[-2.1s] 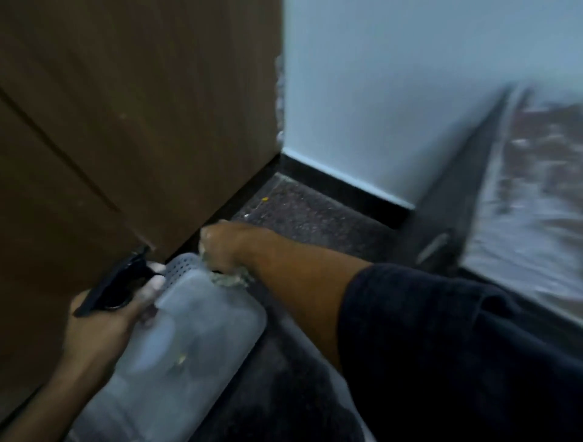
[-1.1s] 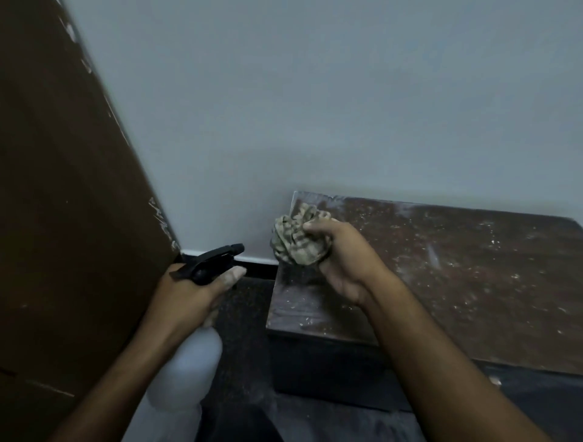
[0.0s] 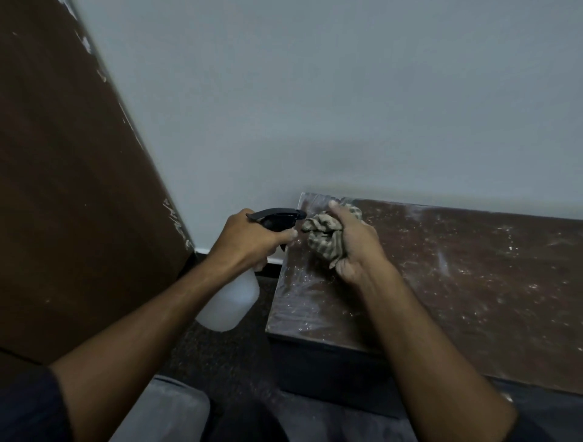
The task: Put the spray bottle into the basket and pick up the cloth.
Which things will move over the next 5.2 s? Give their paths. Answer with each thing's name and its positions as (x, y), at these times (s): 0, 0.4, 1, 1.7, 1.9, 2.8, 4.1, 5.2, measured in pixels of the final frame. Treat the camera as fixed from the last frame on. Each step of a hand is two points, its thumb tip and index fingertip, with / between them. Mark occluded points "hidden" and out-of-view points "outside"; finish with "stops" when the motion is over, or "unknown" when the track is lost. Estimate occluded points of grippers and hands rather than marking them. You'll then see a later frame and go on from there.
white spray bottle with black trigger: (239, 283) (238, 278) (231, 280) (231, 264) (233, 278) (228, 277) (229, 273) (217, 305)
crumpled checked cloth: (326, 234) (328, 226) (318, 234) (318, 223) (317, 229) (331, 228) (316, 225) (294, 234)
left hand: (296, 230)/(285, 233) (296, 230)/(282, 237) (292, 234)/(273, 241) (285, 219)/(272, 219) (286, 232)/(270, 236) (290, 229)/(274, 225) (277, 225)/(263, 232) (270, 250)/(263, 264)
right hand: (325, 207)/(319, 217) (329, 202)/(319, 211) (320, 230)/(313, 213) (315, 216)/(311, 201) (314, 222)/(308, 204) (325, 194)/(313, 208) (309, 194)/(304, 207) (285, 244)/(285, 235)

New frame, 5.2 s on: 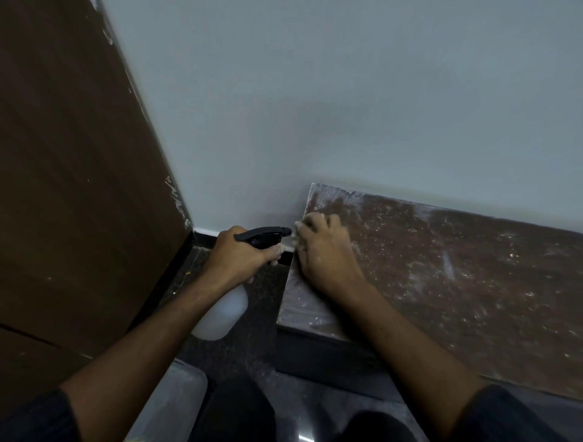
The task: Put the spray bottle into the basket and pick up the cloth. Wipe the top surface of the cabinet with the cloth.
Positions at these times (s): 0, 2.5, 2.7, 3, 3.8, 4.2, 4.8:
white spray bottle with black trigger: (230, 295) (126, 439) outside outside hidden hidden hidden
crumpled checked cloth: (306, 228) (201, 289) (136, 376) (125, 408) (118, 380) (224, 237) (350, 233)
left hand: (284, 244)/(275, 257) (123, 407)/(125, 404) (123, 412)/(129, 415) outside/(95, 428) (83, 435)/(69, 417) (209, 275)/(218, 271) (310, 243)/(316, 235)
right hand: (297, 238)/(297, 228) (192, 290)/(185, 275) (136, 378)/(130, 369) (122, 413)/(123, 403) (112, 388)/(113, 377) (220, 245)/(220, 237) (349, 236)/(345, 226)

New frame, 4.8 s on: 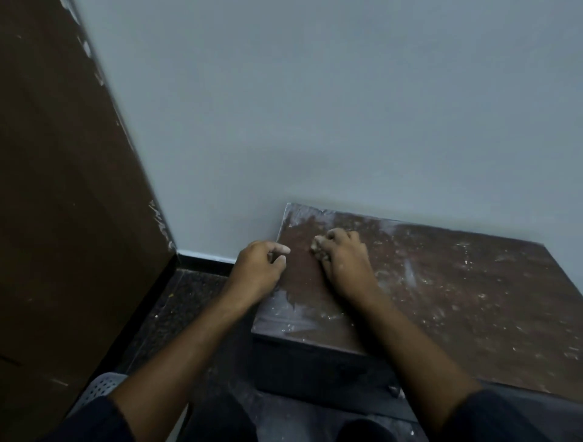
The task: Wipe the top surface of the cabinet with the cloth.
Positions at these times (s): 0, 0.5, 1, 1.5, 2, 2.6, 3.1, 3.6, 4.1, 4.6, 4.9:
crumpled checked cloth: (320, 246) (305, 242) (313, 255) (313, 262) (321, 265) (329, 279) (346, 301) (368, 312) (344, 309) (348, 329) (313, 322)
left hand: (282, 256)/(288, 249) (285, 247)/(290, 237) (283, 251)/(289, 241) (280, 249)/(284, 238) (287, 263)/(293, 253) (285, 265)/(287, 251) (326, 293)/(333, 285) (331, 302)/(339, 294) (326, 300)/(335, 291) (300, 298)/(312, 286) (286, 300)/(298, 286)
right hand: (319, 249)/(316, 240) (305, 243)/(302, 237) (314, 258)/(310, 247) (310, 263)/(306, 253) (321, 266)/(317, 254) (327, 282)/(322, 269) (345, 305)/(338, 290) (370, 321)/(362, 301) (343, 314)/(336, 298) (351, 338)/(342, 316) (315, 330)/(309, 308)

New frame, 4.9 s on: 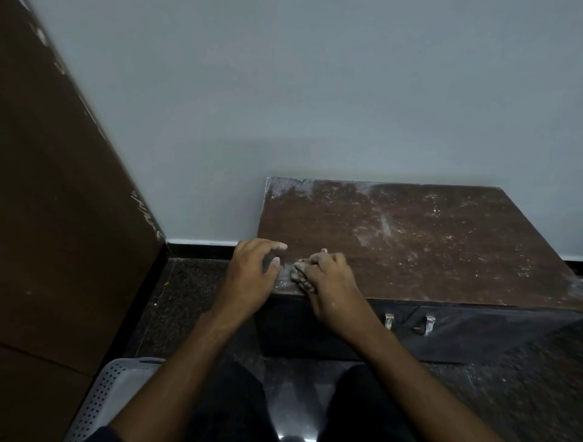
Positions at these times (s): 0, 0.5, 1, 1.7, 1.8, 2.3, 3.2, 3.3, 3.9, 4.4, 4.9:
crumpled checked cloth: (302, 276) (322, 256) (284, 267) (273, 250) (253, 258) (261, 269) (307, 234) (297, 240) (336, 264) (366, 260) (339, 277)
left hand: (276, 260)/(285, 245) (253, 270)/(259, 253) (249, 270)/(246, 251) (229, 274)/(233, 256) (231, 269)/(236, 253) (243, 265)/(249, 250) (270, 252)/(277, 242) (272, 247)/(280, 237) (308, 249)/(314, 239) (329, 254)/(334, 242) (325, 256)/(334, 243)
right hand: (305, 282)/(298, 264) (323, 260)/(320, 250) (285, 274)/(279, 259) (274, 253)/(270, 244) (254, 263)/(248, 252) (264, 273)/(257, 262) (314, 243)/(307, 228) (302, 248)/(294, 234) (342, 274)/(329, 253) (373, 270)/(363, 251) (346, 289)/(332, 269)

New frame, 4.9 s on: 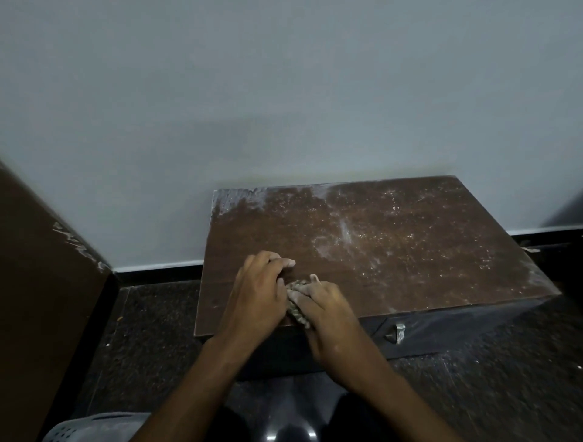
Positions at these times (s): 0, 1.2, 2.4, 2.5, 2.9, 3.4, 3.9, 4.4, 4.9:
crumpled checked cloth: (298, 302) (200, 261) (313, 261) (294, 287) (335, 270) (294, 259) (280, 236) (284, 196) (274, 188)
left hand: (281, 278)/(290, 261) (181, 256)/(192, 259) (265, 262)/(271, 253) (270, 263)/(275, 254) (289, 266)/(293, 254) (277, 251)/(279, 237) (269, 225)/(272, 213) (261, 212)/(263, 207) (237, 215)/(242, 203)
right hand: (306, 315)/(289, 293) (206, 265)/(200, 262) (318, 268)/(309, 253) (302, 299)/(287, 280) (336, 281)/(330, 261) (295, 266)/(285, 249) (288, 242)/(275, 228) (287, 199)/(283, 194) (277, 188)/(276, 184)

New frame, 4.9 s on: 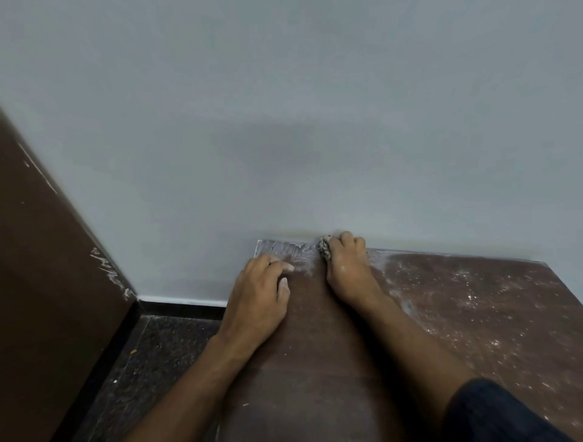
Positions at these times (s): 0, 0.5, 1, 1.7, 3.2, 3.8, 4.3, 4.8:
crumpled checked cloth: (325, 248) (269, 249) (263, 242) (247, 274) (350, 254) (292, 288) (257, 259) (287, 337)
left hand: (283, 281)/(290, 267) (253, 275)/(244, 252) (240, 279)/(235, 256) (236, 270)/(237, 250) (303, 265)/(306, 249) (256, 270)/(259, 254) (242, 266)/(243, 248) (290, 274)/(301, 266)
right hand: (329, 250)/(328, 243) (274, 257)/(275, 250) (271, 250)/(269, 242) (251, 283)/(240, 275) (355, 260)/(348, 252) (296, 303)/(285, 286) (264, 268)/(259, 260) (289, 334)/(277, 325)

